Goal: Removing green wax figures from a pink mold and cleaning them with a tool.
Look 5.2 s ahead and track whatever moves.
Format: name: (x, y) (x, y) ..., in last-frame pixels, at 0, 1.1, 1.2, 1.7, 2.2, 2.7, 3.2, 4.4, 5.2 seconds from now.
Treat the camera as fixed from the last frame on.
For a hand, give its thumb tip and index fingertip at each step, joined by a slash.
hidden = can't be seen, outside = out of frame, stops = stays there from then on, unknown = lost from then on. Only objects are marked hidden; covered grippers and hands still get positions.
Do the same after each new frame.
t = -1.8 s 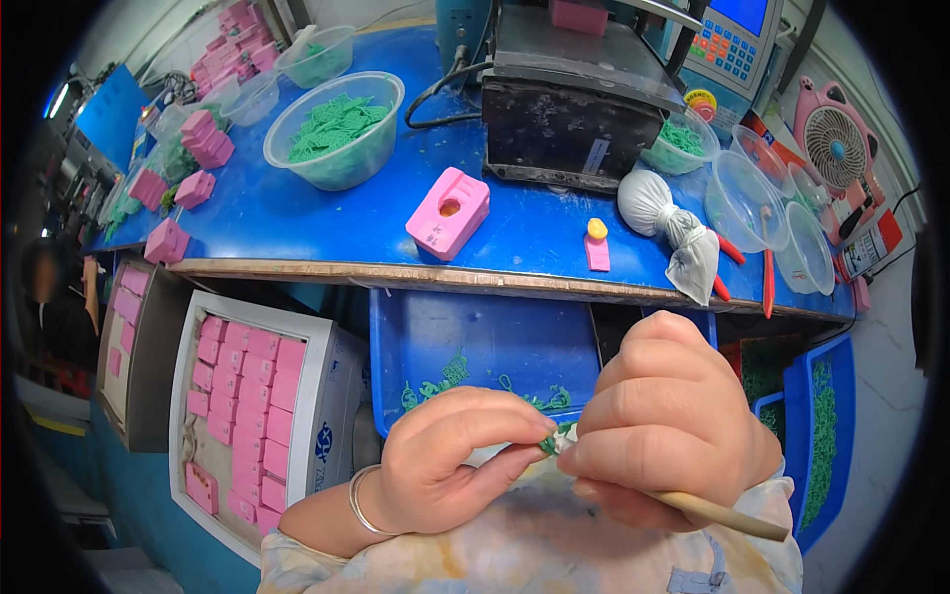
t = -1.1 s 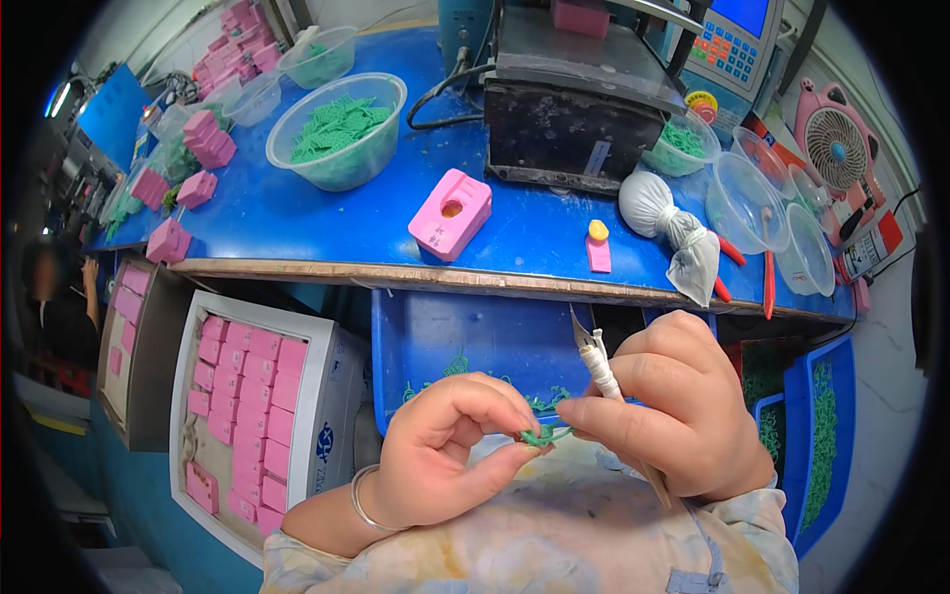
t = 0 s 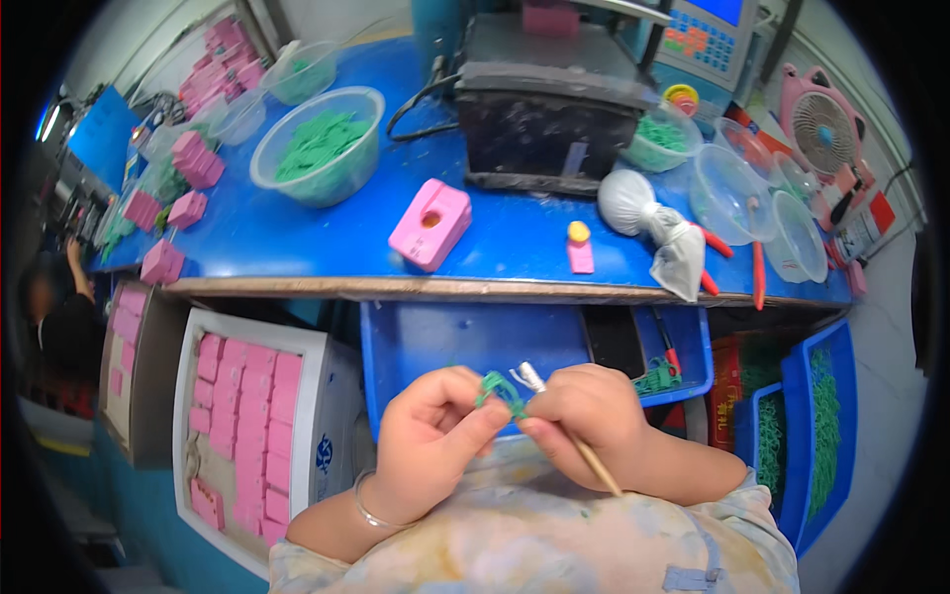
wooden-handled craft knife: (568, 431) (754, 306) (740, 303) (713, 254) stops
pink rubber mold: (430, 224) (425, 222) (421, 225) (488, 351) (422, 367) (459, 390) (450, 352) (488, 385) (502, 384)
pink mold insert with yellow tip: (580, 248) (580, 248) (580, 248) (580, 248) (580, 248) (580, 248) (580, 248) hidden (503, 367)
white cloth powder pouch: (650, 221) (650, 221) (650, 221) (650, 221) (650, 221) (472, 343) (621, 213) (642, 224) (642, 224)
left hand: (497, 415)/(483, 416) (433, 246)/(391, 198) (421, 244)/(396, 206) (486, 385)/(486, 320) (372, 311)/(416, 316) (409, 316)/(472, 309) (437, 322)/(465, 305) (454, 381)/(481, 328) (510, 389)/(505, 344)
right hand: (520, 428)/(533, 419) (756, 311)/(755, 302) (743, 314)/(744, 308) (693, 303)/(695, 268) (601, 297)/(592, 248) (535, 369)/(497, 348) (638, 241)/(629, 200) (533, 385)/(526, 367) (506, 348)/(504, 333)

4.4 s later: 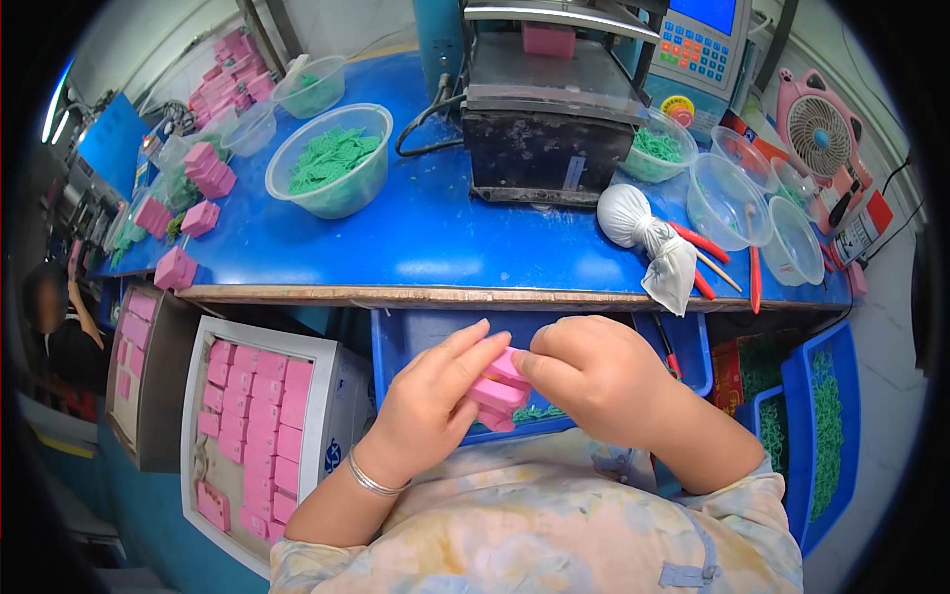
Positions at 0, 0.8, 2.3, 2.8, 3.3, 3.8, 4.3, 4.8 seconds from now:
pink rubber mold: (500, 386) (513, 386) (515, 387) (513, 367) (523, 400) (415, 245) (423, 271) (471, 260)
pink rubber mold: (548, 40) (548, 40) (548, 40) (548, 40) (548, 40) (548, 40) (561, 64) (490, 138)
clear plastic plate: (551, 77) (551, 77) (551, 77) (551, 77) (551, 77) (551, 77) (560, 146) (495, 363)
left hand: (467, 384)/(494, 333) (520, 391)/(517, 349) (501, 381)/(509, 333) (499, 396)/(508, 321) (513, 439)/(526, 363) (441, 293)/(417, 212) (430, 309)/(409, 231) (484, 314)/(475, 211)
right hand: (542, 388)/(536, 370) (518, 352)/(516, 338) (525, 385)/(521, 358) (527, 397)/(536, 361) (535, 443)/(516, 367) (599, 143)/(558, 162) (640, 223)/(579, 212) (564, 400)/(514, 351)

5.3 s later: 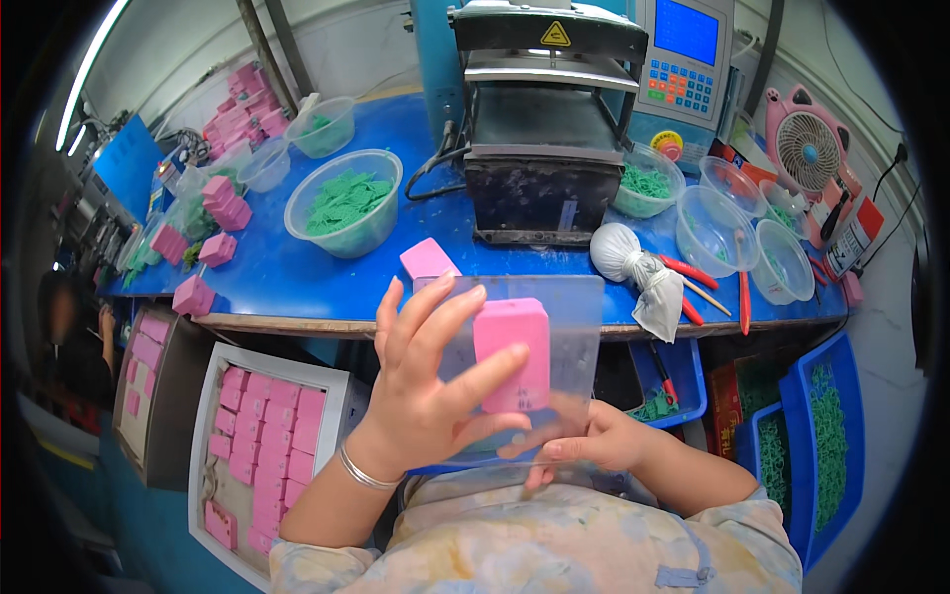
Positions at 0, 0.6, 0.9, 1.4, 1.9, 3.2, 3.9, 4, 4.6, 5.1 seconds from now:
pink rubber mold: (512, 353) (502, 329) (552, 166) (544, 98) hidden hidden hidden hidden hidden hidden
pink rubber mold: (429, 261) (429, 261) (429, 273) (435, 275) (433, 270) (268, 412) (222, 448) stops
clear plastic plate: (512, 371) (515, 380) (549, 275) (540, 145) stops
pink rubber mold: (235, 379) (235, 379) (235, 379) (235, 379) (235, 379) (235, 379) (235, 379) (232, 384) (210, 374) (421, 386)
left hand: (515, 417)/(517, 347) (511, 374)/(499, 311) (461, 298)/(424, 245) (457, 291)/(428, 234) (455, 287)/(422, 227) (296, 419)/(247, 398) (240, 455)/(221, 440) (246, 407)/(226, 395) (198, 376)/(213, 371) (462, 412)/(437, 362)
right hand: (551, 447)/(513, 396) (554, 448)/(521, 398) (645, 341)/(574, 273) (601, 149)/(566, 155) (585, 141)/(570, 176) (612, 125)/(629, 171) (645, 134)/(657, 168) (646, 134)/(658, 173) (628, 140)/(626, 189) (413, 448)/(453, 387)

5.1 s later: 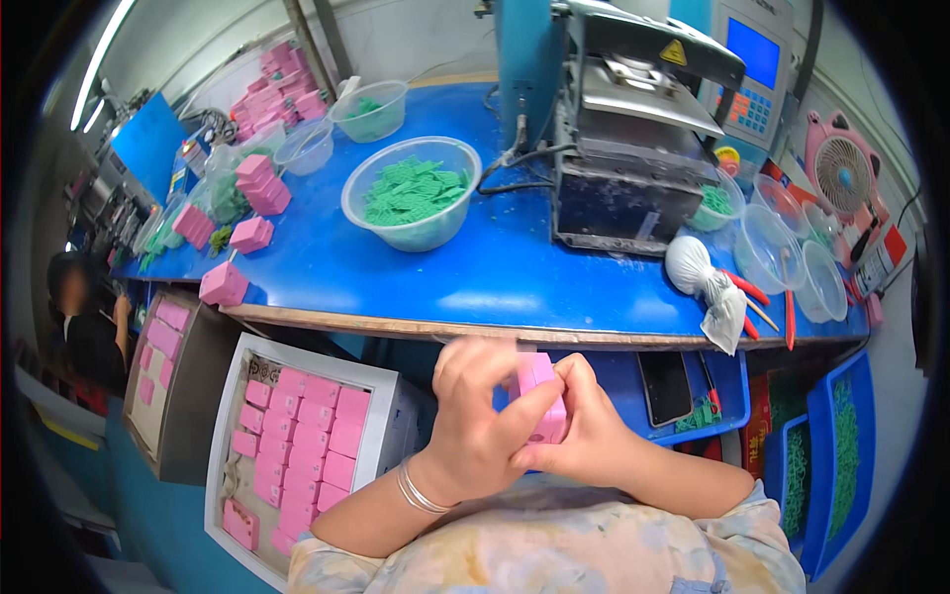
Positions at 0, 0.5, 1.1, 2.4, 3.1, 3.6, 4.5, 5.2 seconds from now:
pink rubber mold: (534, 396) (593, 318) (611, 362) (554, 386) (584, 363) (584, 377) (585, 377) (527, 278)
pink mold insert with yellow tip: hidden (635, 355) (641, 299) stops
green wax ring: hidden hidden hidden (564, 388) (565, 382) (566, 378) (571, 386) (631, 307)
left hand: (557, 420)/(544, 370) (555, 362)/(552, 309) (616, 416)/(601, 339) (476, 316)/(559, 333) (585, 381)/(571, 331) (539, 344)/(570, 322) (557, 364)/(568, 330) (536, 303)/(506, 274)
right hand: (506, 458)/(545, 393) (656, 335)/(633, 376) (599, 379)/(601, 361) (581, 389)/(572, 382) (579, 372)/(588, 363) (586, 394)/(585, 363) (597, 394)/(596, 371) (644, 329)/(619, 358)

